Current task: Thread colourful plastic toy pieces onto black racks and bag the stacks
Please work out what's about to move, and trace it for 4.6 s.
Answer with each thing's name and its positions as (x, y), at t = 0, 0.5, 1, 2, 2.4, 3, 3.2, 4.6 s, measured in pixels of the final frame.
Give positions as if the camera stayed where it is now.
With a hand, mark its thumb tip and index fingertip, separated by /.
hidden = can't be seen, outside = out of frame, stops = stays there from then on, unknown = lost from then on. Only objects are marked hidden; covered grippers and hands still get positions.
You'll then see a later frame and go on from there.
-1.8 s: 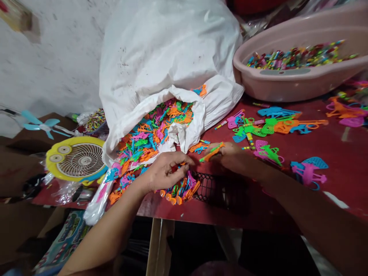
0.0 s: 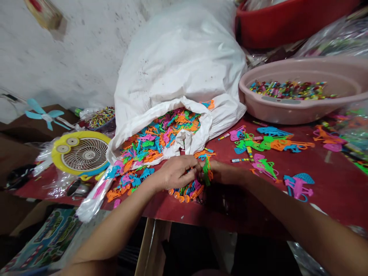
black grid rack with stacked colourful toys: (206, 192) (201, 188) (202, 191) (200, 196) (199, 196) (201, 195) (202, 198) (175, 198)
green and orange plastic toy piece: (207, 171) (202, 172) (201, 174) (194, 180) (195, 184) (197, 185) (196, 187) hidden
left hand: (194, 171)/(200, 175) (195, 171)/(198, 170) (200, 186)/(203, 174) (179, 188)/(176, 176) (184, 196)/(175, 178) (184, 194)/(173, 171) (192, 208)/(188, 185) (173, 202)/(166, 181)
right hand: (199, 178)/(197, 181) (201, 183)/(194, 182) (199, 182)/(195, 182) (202, 187)/(201, 194) (207, 196)/(197, 181) (208, 198)/(199, 180) (207, 191)/(200, 178) (187, 198)/(188, 196)

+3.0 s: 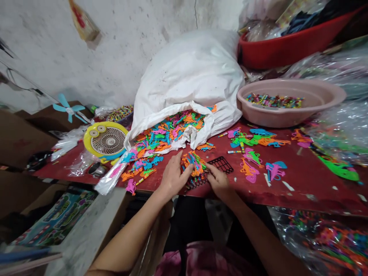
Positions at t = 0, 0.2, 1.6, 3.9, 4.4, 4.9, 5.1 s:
black grid rack with stacked colourful toys: (203, 170) (204, 170) (183, 174) (193, 171) (191, 172) (188, 175) (188, 174)
left hand: (192, 165)/(184, 150) (197, 171)/(196, 157) (182, 174)/(176, 162) (189, 172)/(190, 173) (192, 173)/(187, 164) (178, 170)/(173, 162) (177, 167)/(175, 164)
right hand: (208, 175)/(202, 162) (208, 168)/(203, 160) (191, 175)/(192, 175) (202, 175)/(202, 175) (197, 173)/(201, 162) (192, 171)/(197, 154) (196, 171)/(197, 167)

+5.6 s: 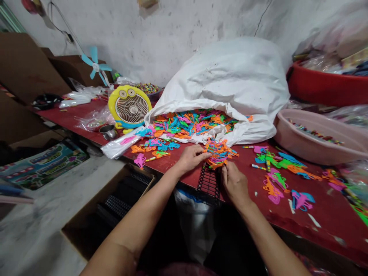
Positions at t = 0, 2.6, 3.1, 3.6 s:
right hand: (223, 168)/(221, 169) (233, 172)/(230, 165) (237, 174)/(232, 168) (255, 181)/(250, 173)

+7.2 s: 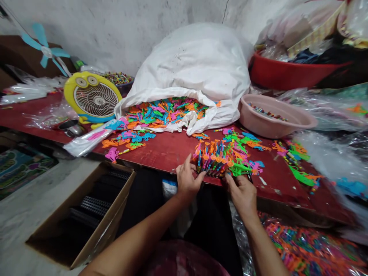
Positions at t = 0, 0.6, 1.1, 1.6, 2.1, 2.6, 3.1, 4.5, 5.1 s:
black grid rack with stacked colourful toys: (217, 166) (219, 165) (223, 166) (222, 165) (217, 165) (200, 160) (190, 159) stops
green plastic toy gun piece: (240, 169) (241, 167) (258, 162) (254, 159) (264, 169) (220, 162) (202, 159) (203, 155) (201, 155)
left hand: (204, 172)/(191, 155) (199, 170)/(190, 152) (241, 170)/(242, 152) (227, 162)/(233, 156) (218, 164)/(227, 153) (196, 166)/(194, 163) (187, 164)/(182, 165) (191, 156)/(183, 155) (187, 159)/(184, 160)
right hand: (227, 175)/(231, 188) (223, 175)/(223, 177) (222, 174)/(217, 170) (219, 175)/(214, 174) (233, 171)/(229, 164) (214, 177)/(214, 170) (203, 181)/(206, 172) (199, 182)/(200, 174) (200, 182)/(200, 174)

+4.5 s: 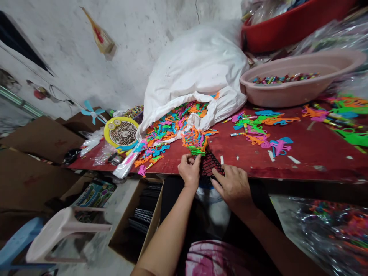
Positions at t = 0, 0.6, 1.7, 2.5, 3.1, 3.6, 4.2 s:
green and blue plastic toy gun piece: hidden hidden (337, 111) (337, 111) (337, 111) (337, 111) (349, 113)
left hand: (200, 154)/(193, 156) (198, 159)/(195, 160) (196, 154)/(189, 151) (196, 150)/(191, 149) (199, 158)/(196, 160) (198, 157)/(198, 160) (199, 157)/(199, 153)
right hand: (214, 178)/(213, 170) (214, 177)/(213, 170) (216, 177)/(212, 170) (216, 178)/(212, 170) (217, 177)/(212, 169) (216, 178)/(211, 171) (362, 127)/(358, 125)

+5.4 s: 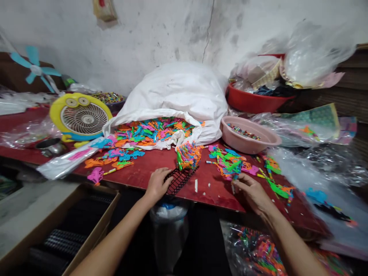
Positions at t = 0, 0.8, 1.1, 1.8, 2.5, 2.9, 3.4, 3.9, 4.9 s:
black grid rack with stacked colourful toys: (183, 172) (183, 170) (184, 173) (182, 173) (180, 169) (183, 173) (184, 174) (186, 173) (189, 167)
green and blue plastic toy gun piece: (231, 168) (201, 174) (197, 175) (192, 175) (185, 172) (187, 170) (188, 170) (186, 169) hidden
left hand: (172, 177)/(173, 171) (181, 191)/(180, 177) (181, 194)/(179, 179) (180, 194)/(179, 179) (181, 177)/(179, 169) (181, 170)/(181, 171) (182, 169)/(182, 171) (180, 171)/(180, 169) (189, 171)/(184, 154)
right hand: (234, 181)/(237, 181) (193, 179)/(195, 189) (190, 182)/(193, 190) (188, 180)/(194, 188) (187, 180)/(191, 182) (187, 178)/(191, 181) (187, 178)/(190, 180) (197, 182)/(195, 182) unknown

